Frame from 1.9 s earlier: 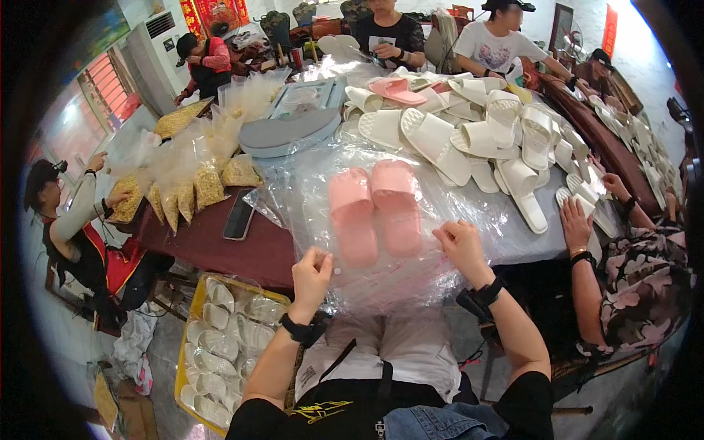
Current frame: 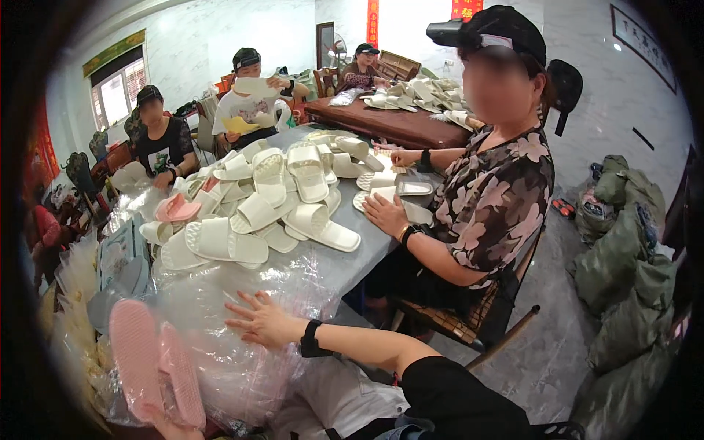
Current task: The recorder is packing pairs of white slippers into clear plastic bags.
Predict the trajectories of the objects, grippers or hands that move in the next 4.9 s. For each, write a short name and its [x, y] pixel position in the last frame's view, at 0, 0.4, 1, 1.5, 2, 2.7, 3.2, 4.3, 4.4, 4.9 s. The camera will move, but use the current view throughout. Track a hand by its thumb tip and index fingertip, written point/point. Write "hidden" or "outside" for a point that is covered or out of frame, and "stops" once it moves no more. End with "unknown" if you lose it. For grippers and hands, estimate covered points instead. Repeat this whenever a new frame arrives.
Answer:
pink slippers in clear bag: [156, 368] outside hidden outside hidden hidden hidden hidden hidden hidden
pair of white slippers: [288, 174] [288, 174] [288, 174] [288, 174] [288, 174] [288, 174] [288, 174] [302, 175] [286, 220] [310, 319]
right hand: [245, 340]/[227, 323] [257, 325]/[238, 311] [260, 306]/[242, 295] [259, 306]/[242, 295] [246, 338]/[226, 323] [238, 329]/[222, 308] [273, 216]/[271, 195] [310, 181]/[308, 168] [315, 232]/[308, 221] [347, 326]/[332, 315]

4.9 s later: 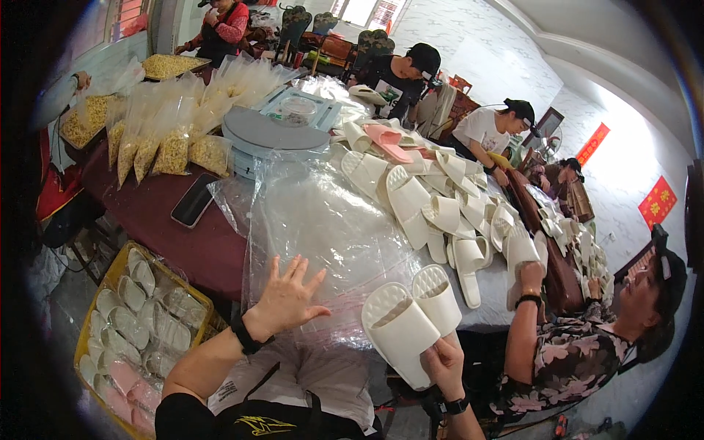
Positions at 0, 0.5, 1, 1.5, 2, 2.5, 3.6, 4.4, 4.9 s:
pair of white slippers: [412, 321] [405, 332] [403, 337] [406, 341] [422, 346] [353, 359] [369, 324] [360, 320] [359, 294]
left hand: [322, 307]/[322, 269] [324, 327]/[325, 277] [315, 284]/[321, 279] [333, 302]/[326, 295] [315, 303]/[330, 285] [303, 291]/[321, 273] [324, 304]/[345, 291] [343, 291]/[356, 279] [339, 321]/[365, 308]
right hand: [423, 351]/[425, 334] [400, 359]/[405, 344] [401, 364]/[404, 349] [407, 366]/[411, 350] [429, 376]/[432, 360] [369, 384]/[365, 370] [362, 334]/[359, 320] [345, 335]/[342, 318] [351, 322]/[347, 306]

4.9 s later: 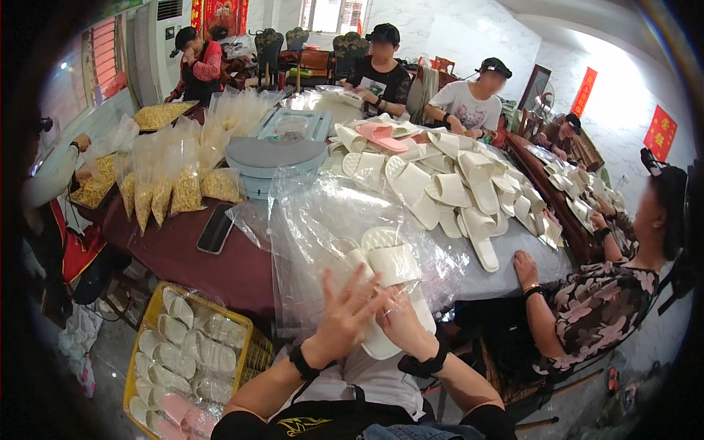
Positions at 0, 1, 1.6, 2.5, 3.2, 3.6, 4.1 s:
pair of white slippers: [380, 280] [347, 232] [342, 234] [355, 230] [355, 245] [355, 245] [352, 253]
left hand: [366, 309]/[387, 291] [335, 328]/[360, 287] [374, 291]/[393, 258] [370, 310]/[382, 282] [319, 322]/[336, 307] [306, 324]/[328, 311] [304, 300]/[309, 306]
right hand: [379, 309]/[372, 295] [347, 266]/[346, 239] [335, 268]/[331, 246] [348, 253]/[349, 228] [446, 303]/[437, 285] [429, 301]/[409, 289] [411, 278]/[420, 281]

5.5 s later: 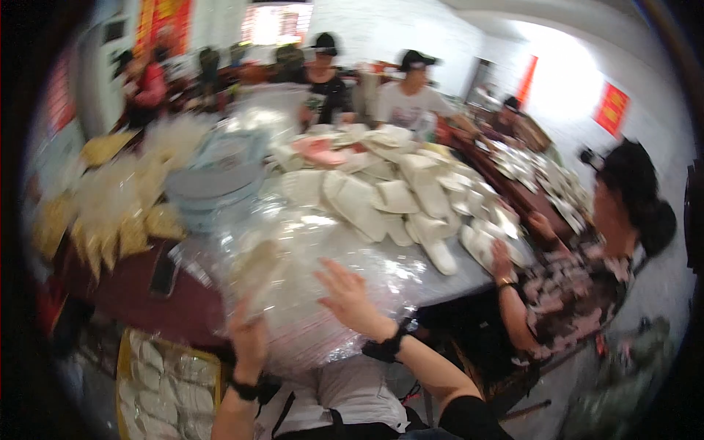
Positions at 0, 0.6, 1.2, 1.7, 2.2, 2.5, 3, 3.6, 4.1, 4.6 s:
pair of white slippers: [259, 280] [173, 284] hidden [175, 422] hidden hidden hidden hidden hidden hidden
clear plastic bag: [261, 284] [170, 288] hidden [175, 423] hidden hidden hidden hidden hidden hidden
left hand: [260, 315]/[257, 298] [128, 324]/[155, 305] unknown
right hand: [321, 301]/[316, 274] [320, 305]/[315, 281] [335, 291]/[328, 272] [336, 293]/[328, 272] [319, 303]/[315, 276] [320, 296]/[304, 268] [329, 298]/[312, 280] [390, 233]/[391, 212] [428, 209]/[442, 194] [437, 232]/[435, 220]

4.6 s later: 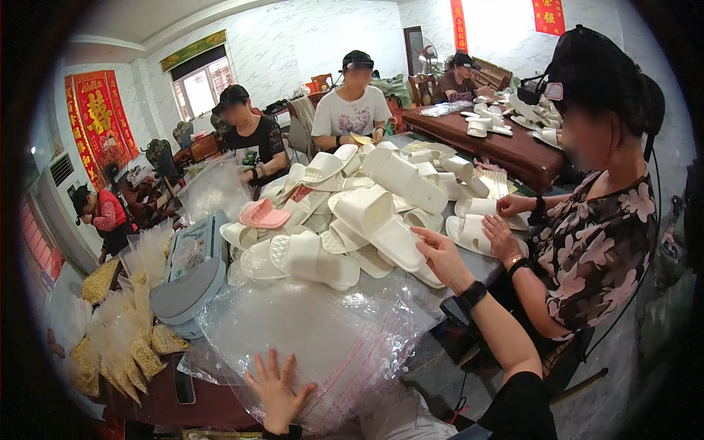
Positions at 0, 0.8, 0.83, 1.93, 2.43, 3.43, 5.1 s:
pair of white slippers: [393, 206] [397, 254] [395, 255] [433, 298] [366, 406] [346, 366] [283, 332]
clear plastic bag: [313, 346] [313, 346] [313, 346] [317, 333] [302, 327] [304, 337] [301, 341]
left hand: [317, 385]/[291, 359] [321, 386]/[295, 358] [321, 386]/[294, 359] [293, 372]/[292, 372] [306, 375]/[303, 369] [343, 397]/[344, 382] [318, 408]/[311, 380]
right hand: [416, 242]/[408, 229] [415, 247]/[404, 245] [415, 250]/[404, 247] [457, 316]/[451, 300] [408, 413]/[382, 408] [366, 381]/[367, 377] [335, 347]/[315, 332]

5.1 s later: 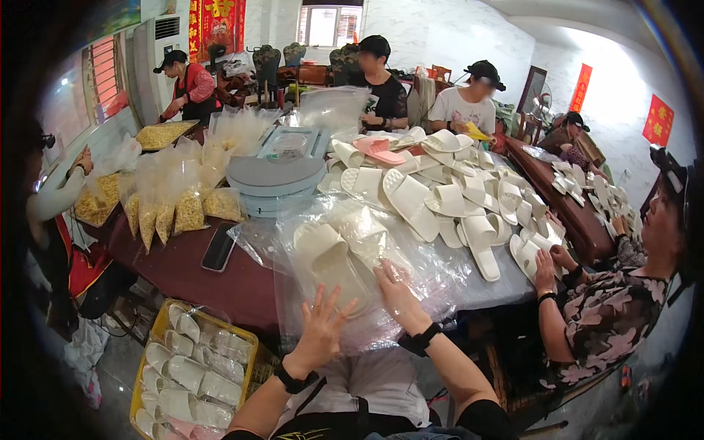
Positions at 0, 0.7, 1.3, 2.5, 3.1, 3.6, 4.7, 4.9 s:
pair of white slippers: [350, 251] [350, 255] [350, 255] [350, 264] [342, 253] [296, 243] [119, 419] [178, 436]
clear plastic bag: [352, 269] [360, 272] [349, 270] [348, 270] [342, 256] [293, 244] [121, 423] [181, 439]
left hand: [340, 333]/[357, 302] [324, 338]/[350, 320] [319, 332]/[327, 322] [370, 327]/[369, 291] [373, 316]/[358, 278] [273, 276]/[279, 265] [132, 439]/outside outside/[196, 438]
right hand: [383, 288]/[375, 266] [446, 303]/[438, 286] [424, 306]/[410, 296] [403, 279]/[413, 289] [387, 276]/[379, 274] [371, 273]/[372, 253] [397, 261]/[389, 245] [394, 262]/[386, 246]

